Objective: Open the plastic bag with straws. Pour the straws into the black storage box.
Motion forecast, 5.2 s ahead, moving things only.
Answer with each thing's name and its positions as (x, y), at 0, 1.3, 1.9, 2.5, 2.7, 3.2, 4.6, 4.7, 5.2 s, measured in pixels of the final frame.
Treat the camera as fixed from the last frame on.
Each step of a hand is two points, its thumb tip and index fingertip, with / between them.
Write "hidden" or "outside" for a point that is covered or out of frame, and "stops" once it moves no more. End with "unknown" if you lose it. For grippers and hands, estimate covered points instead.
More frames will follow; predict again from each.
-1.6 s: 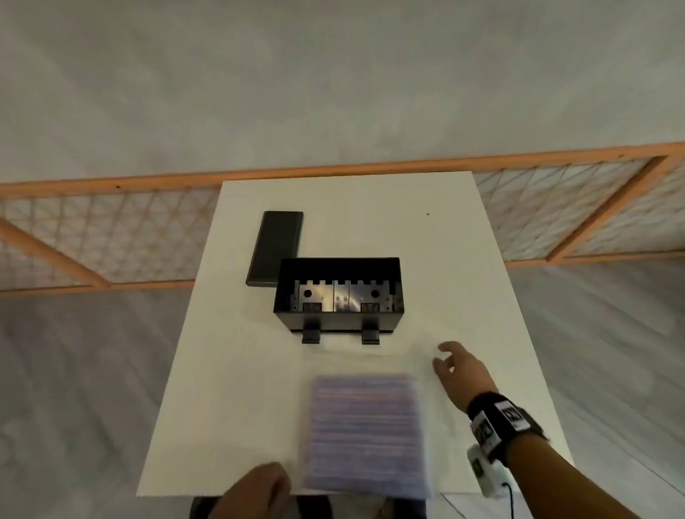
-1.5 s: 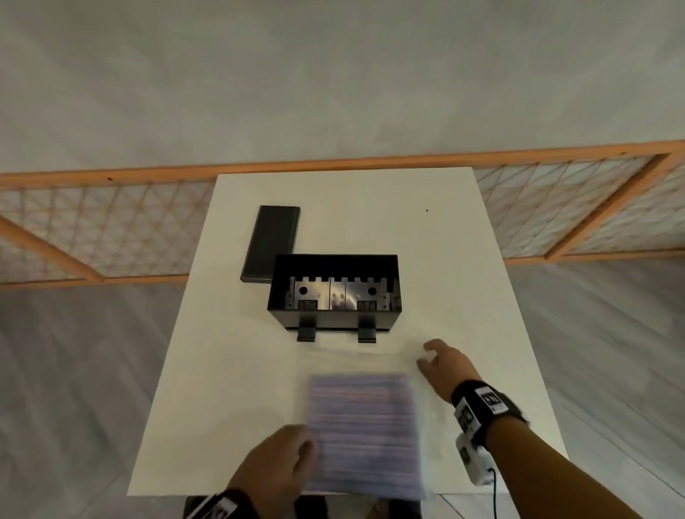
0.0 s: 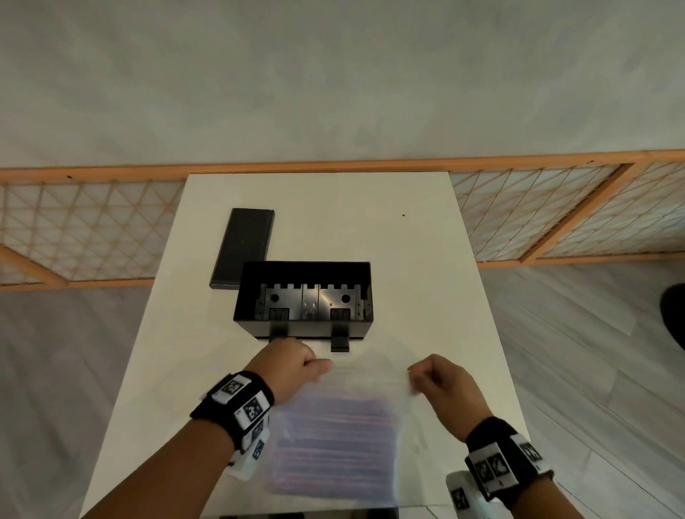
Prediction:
clear plastic zip bag: (338, 430) (304, 391) (297, 428) (301, 431) (301, 426) (281, 455) (317, 450) (316, 451) (229, 395)
bunch of pink and blue striped straws: (336, 446) (307, 405) (297, 439) (298, 434) (300, 430) (284, 456) (320, 443) (318, 448) (234, 413)
left hand: (332, 359)/(302, 383) (237, 356)/(249, 362) (212, 401)/(202, 405) (237, 407)/(247, 413) (234, 394)/(231, 445) (247, 398)/(247, 444) (295, 467)/(293, 430) (293, 472)/(298, 416) (59, 377)/(166, 306)
right hand: (418, 378)/(415, 382) (362, 409)/(378, 421) (383, 389)/(379, 397) (354, 381)/(339, 395) (359, 380)/(348, 388) (306, 425)/(292, 426) (332, 490)/(328, 424) (335, 483)/(328, 415) (285, 443)/(282, 388)

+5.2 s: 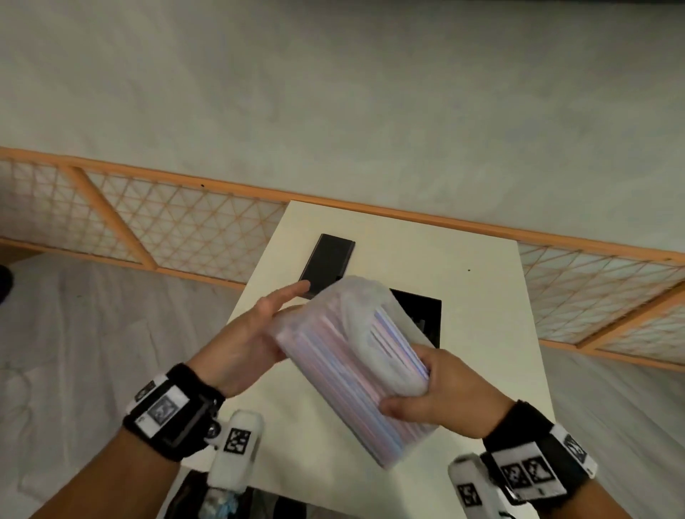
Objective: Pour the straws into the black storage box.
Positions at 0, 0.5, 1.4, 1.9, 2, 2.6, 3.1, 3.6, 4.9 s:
clear plastic zip bag: (353, 358) (350, 266) (402, 236) (397, 247) (399, 246) (406, 243) (380, 252) (388, 260) (365, 264)
bunch of pink and blue striped straws: (355, 371) (344, 272) (397, 239) (393, 250) (395, 249) (401, 255) (379, 261) (386, 268) (367, 286)
left hand: (282, 306)/(310, 288) (353, 289)/(346, 270) (384, 268)/(365, 247) (364, 306)/(362, 286) (357, 297)/(361, 278) (342, 283)/(359, 272) (343, 304)/(349, 259) (339, 313)/(346, 287) (361, 292)/(351, 265)
right hand: (382, 410)/(379, 371) (355, 294)/(354, 277) (373, 266)/(369, 261) (368, 265)/(359, 269) (372, 267)/(363, 267) (372, 282)/(374, 269) (370, 302)/(373, 285) (371, 312)/(381, 283) (369, 297)/(382, 263)

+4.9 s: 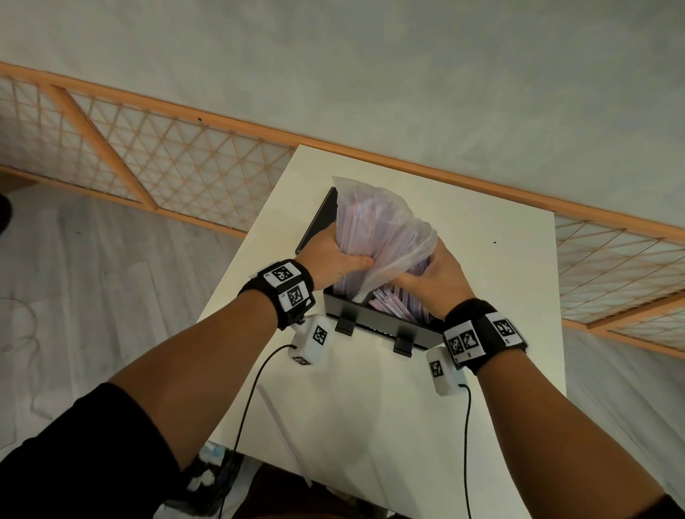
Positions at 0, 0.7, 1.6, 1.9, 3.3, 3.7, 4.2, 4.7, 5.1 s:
clear plastic zip bag: (380, 230) (363, 234) (381, 231) (380, 232) (371, 220) (362, 217) (355, 200) stops
bunch of pink and blue striped straws: (380, 257) (376, 261) (392, 267) (392, 271) (399, 268) (380, 264) (382, 255) (385, 251) (385, 247)
left hand: (372, 263)/(363, 229) (380, 264)/(375, 243) (362, 240)/(358, 246) (351, 234)/(352, 244) (362, 265)/(365, 256) (333, 255)/(336, 253) (344, 257)/(358, 253) (366, 255)/(365, 240) (348, 247)/(346, 226)
right hand: (381, 272)/(401, 231) (382, 259)/(391, 253) (377, 257)/(379, 233) (377, 260)/(375, 250) (367, 242)/(376, 230) (356, 239)/(365, 224) (354, 258)/(368, 215) (360, 238)/(365, 220) (352, 237)/(362, 215)

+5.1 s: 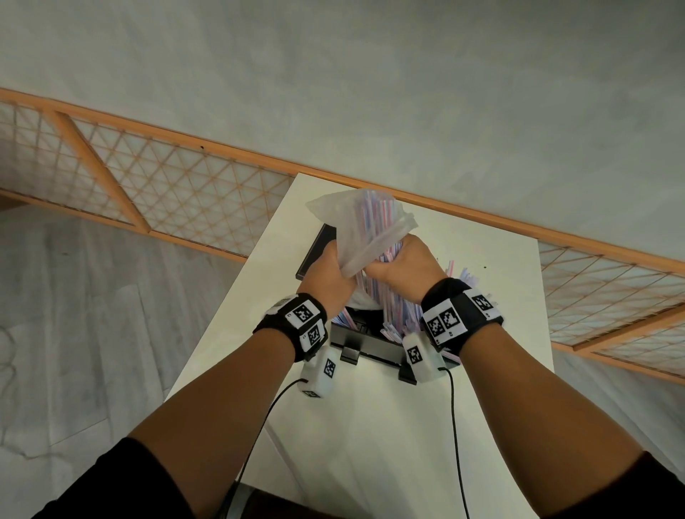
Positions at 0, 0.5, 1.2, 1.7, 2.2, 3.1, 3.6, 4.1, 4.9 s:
clear plastic zip bag: (362, 225) (363, 222) (353, 202) (353, 213) (378, 195) (334, 214) (323, 209) (273, 253) (309, 319)
bunch of pink and blue striped straws: (391, 273) (387, 272) (371, 290) (381, 305) (397, 312) stops
single blue striped straw: hidden hidden hidden hidden hidden (391, 205) (401, 210) (506, 184) (432, 279)
left hand: (353, 272)/(350, 252) (359, 288)/(358, 278) (344, 262)/(355, 258) (343, 275)/(348, 274) (358, 266)/(366, 257) (323, 252)/(325, 253) (292, 237)/(286, 236) (268, 300)/(268, 300) (289, 423)/(265, 406)
right hand: (359, 263)/(366, 242) (358, 261)/(362, 240) (351, 287)/(351, 265) (362, 283)/(375, 259) (350, 260)/(366, 240) (414, 231)/(401, 238) (423, 240)/(417, 241) (468, 215)/(478, 208) (443, 265)/(459, 259)

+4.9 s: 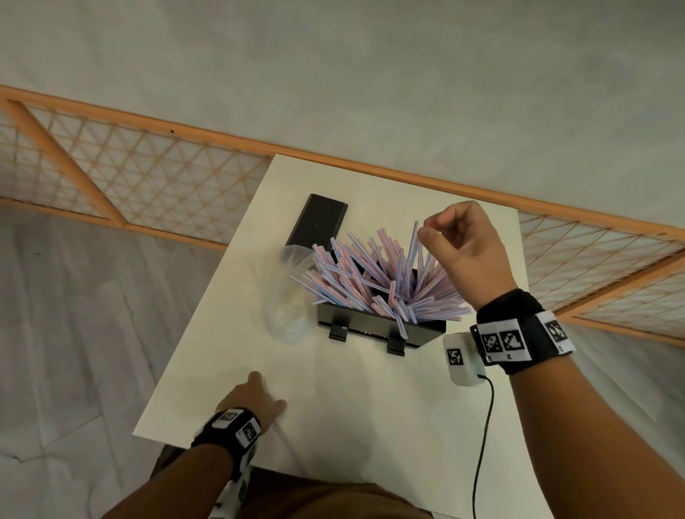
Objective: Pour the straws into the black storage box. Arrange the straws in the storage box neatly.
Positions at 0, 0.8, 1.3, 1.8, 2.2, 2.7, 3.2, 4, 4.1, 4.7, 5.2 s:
bunch of pink and blue striped straws: (379, 282) (379, 282) (379, 282) (379, 282) (399, 277) (398, 274) (396, 272) (389, 281) (389, 282) (392, 295) (392, 300)
black storage box: (378, 315) (378, 315) (378, 315) (378, 315) (378, 315) (378, 315) (378, 315) (377, 323) (378, 326) (383, 336) (386, 337)
single pink striped straw: (285, 439) (328, 407) (493, 236) hidden hidden hidden hidden hidden hidden hidden hidden
left hand: (282, 401)/(258, 387) (311, 371)/(307, 343) (356, 351)/(349, 331) (397, 370)/(372, 365) (418, 324)/(403, 302) (372, 267)/(368, 273) (362, 265)/(343, 244) (366, 322)/(357, 321) (370, 328)/(358, 326) (362, 339)/(349, 336) (356, 347)/(351, 329)
right hand: (423, 233)/(440, 226) (306, 401)/(314, 392) (466, 236)/(450, 239) (515, 293)/(514, 284) (419, 321)/(412, 306) (392, 306)/(386, 287) (373, 301)/(381, 312) (369, 347)/(378, 332) (370, 345)/(378, 333) (362, 351)/(372, 335) (363, 343)/(369, 356)

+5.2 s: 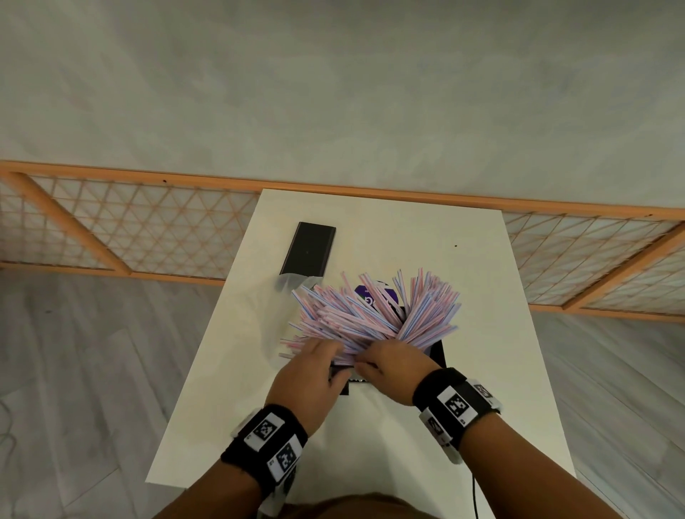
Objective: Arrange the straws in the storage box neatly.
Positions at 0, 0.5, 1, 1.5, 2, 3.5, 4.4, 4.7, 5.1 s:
bunch of pink and blue striped straws: (375, 317) (374, 318) (373, 322) (366, 332) (362, 333) (372, 321) (377, 324) (375, 325) (366, 327)
left hand: (350, 366)/(344, 350) (344, 368)/(342, 354) (318, 342)/(310, 348) (239, 321)/(239, 331) (311, 325)/(308, 337) (285, 327)/(283, 325) (337, 335)/(337, 334) (306, 334)/(305, 332) (306, 338)/(305, 336)
right hand: (357, 362)/(367, 374) (352, 371)/(363, 371) (356, 378)/(356, 362) (360, 370)/(361, 345) (351, 344)/(346, 336) (356, 378)/(374, 364) (433, 330)/(444, 339) (428, 330)/(435, 335) (407, 335)/(409, 334)

